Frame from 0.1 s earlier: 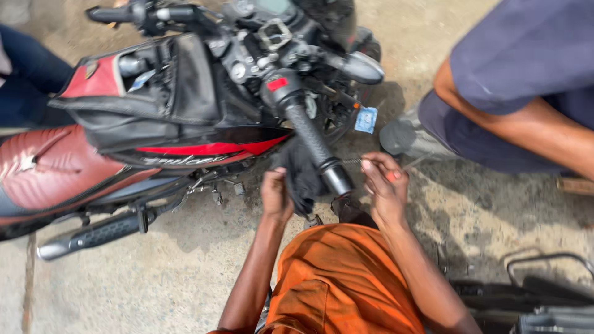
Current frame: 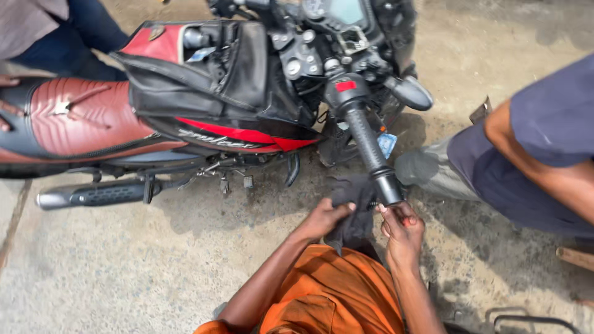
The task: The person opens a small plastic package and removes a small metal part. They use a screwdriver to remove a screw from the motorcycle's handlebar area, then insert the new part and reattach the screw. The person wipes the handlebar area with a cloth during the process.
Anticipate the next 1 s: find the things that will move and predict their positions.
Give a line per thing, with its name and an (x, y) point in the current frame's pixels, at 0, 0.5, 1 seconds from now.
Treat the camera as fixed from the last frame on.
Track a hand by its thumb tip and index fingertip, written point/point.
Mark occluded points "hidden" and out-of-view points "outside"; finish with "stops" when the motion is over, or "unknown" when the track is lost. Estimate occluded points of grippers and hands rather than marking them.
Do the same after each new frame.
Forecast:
dark grey cloth: (353, 209) (333, 255) (342, 239)
orange-handled screwdriver: (409, 221) (374, 269) (389, 268)
small metal part: (375, 205) (346, 253) (372, 256)
left hand: (354, 206)/(359, 200) (342, 246)/(327, 258) (357, 227)/(350, 240)
right hand: (383, 207)/(386, 200) (347, 259)/(349, 254) (375, 259)/(381, 255)

